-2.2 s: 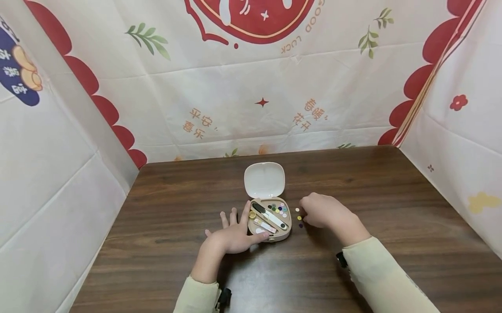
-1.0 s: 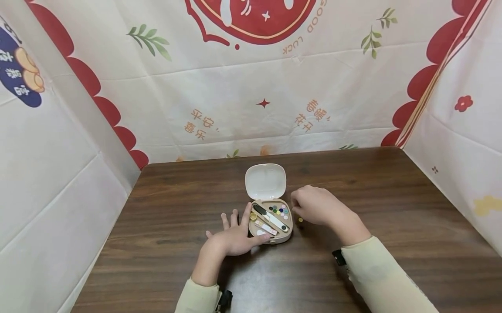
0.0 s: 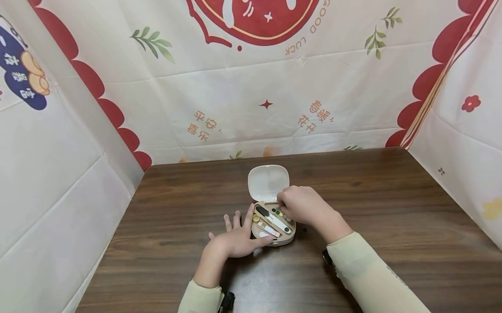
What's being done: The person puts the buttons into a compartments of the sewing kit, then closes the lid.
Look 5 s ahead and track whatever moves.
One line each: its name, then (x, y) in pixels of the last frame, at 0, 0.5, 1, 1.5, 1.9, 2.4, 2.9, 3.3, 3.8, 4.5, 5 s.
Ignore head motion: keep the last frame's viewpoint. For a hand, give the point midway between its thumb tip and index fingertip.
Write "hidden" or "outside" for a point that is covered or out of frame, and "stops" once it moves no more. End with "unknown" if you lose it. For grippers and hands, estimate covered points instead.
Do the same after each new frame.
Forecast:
dark brown button: (304, 230) (304, 230) (304, 230) (304, 229) (304, 229) (303, 229) (303, 229) (303, 229) (300, 221) (287, 205) hidden
right hand: (291, 209) (295, 207) (312, 212) (313, 225) (314, 228) (315, 228) (313, 228) (313, 227) (311, 217) (299, 209) (289, 205)

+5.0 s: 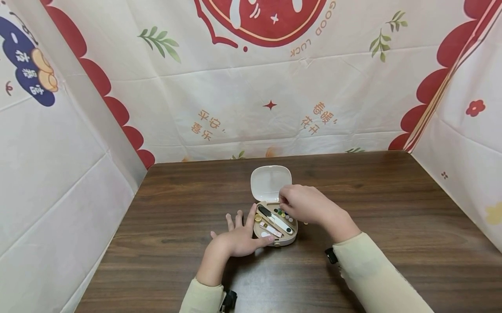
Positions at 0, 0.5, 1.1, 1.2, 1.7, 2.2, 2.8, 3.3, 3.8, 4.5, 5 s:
right hand: (292, 205) (286, 207) (285, 207) (284, 207) (281, 207) (281, 207) (295, 203) (314, 217) (316, 221) (312, 217) (310, 214)

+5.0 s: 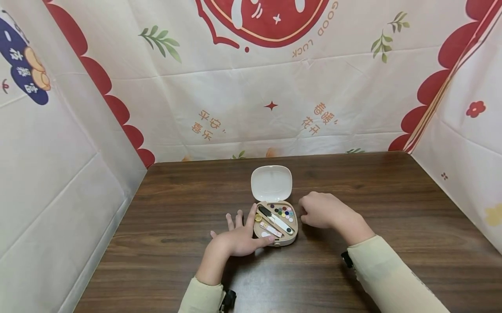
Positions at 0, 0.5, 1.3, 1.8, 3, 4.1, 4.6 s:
yellow button: (302, 218) hidden hidden hidden (277, 203) stops
right hand: (313, 216) (302, 207) (290, 207) (286, 206) (288, 207) (310, 213) (313, 213)

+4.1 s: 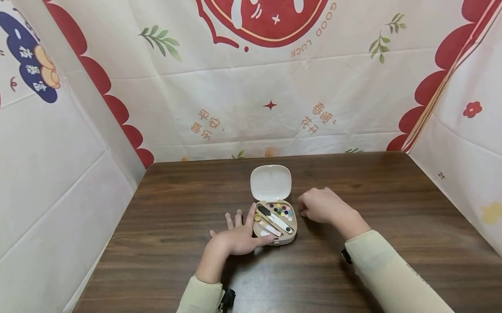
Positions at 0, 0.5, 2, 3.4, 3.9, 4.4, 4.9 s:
right hand: (312, 213) (314, 213) (311, 218) (298, 206) (294, 204) stops

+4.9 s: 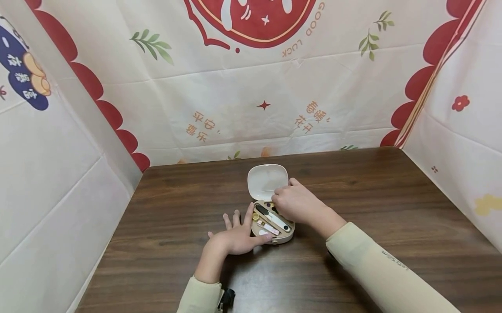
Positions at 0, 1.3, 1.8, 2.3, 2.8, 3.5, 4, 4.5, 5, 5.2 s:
white sewing kit case with hinged lid: (271, 210) (271, 210) (271, 210) (271, 210) (273, 207) (274, 207) (276, 212) (277, 215) (278, 219) (278, 220)
left hand: (270, 218) (270, 218) (271, 218) (256, 180) (259, 173) (261, 175) (264, 182) (267, 188) (266, 194) (267, 195)
right hand: (287, 204) (290, 196) (292, 199) (299, 169) (291, 168) (292, 170) (292, 174) (296, 181) (295, 188) (294, 189)

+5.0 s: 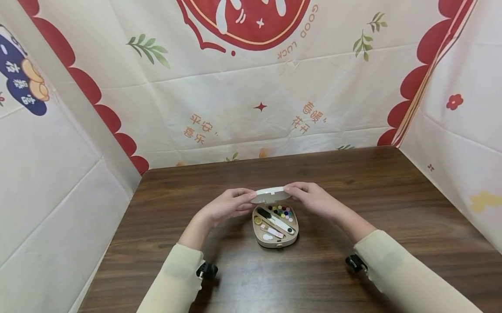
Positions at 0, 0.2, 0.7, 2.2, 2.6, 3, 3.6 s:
left hand: (264, 195) (264, 196) (264, 196) (270, 217) (273, 220) (272, 227) unknown
right hand: (292, 189) (292, 189) (291, 189) (286, 216) (286, 220) (286, 223) unknown

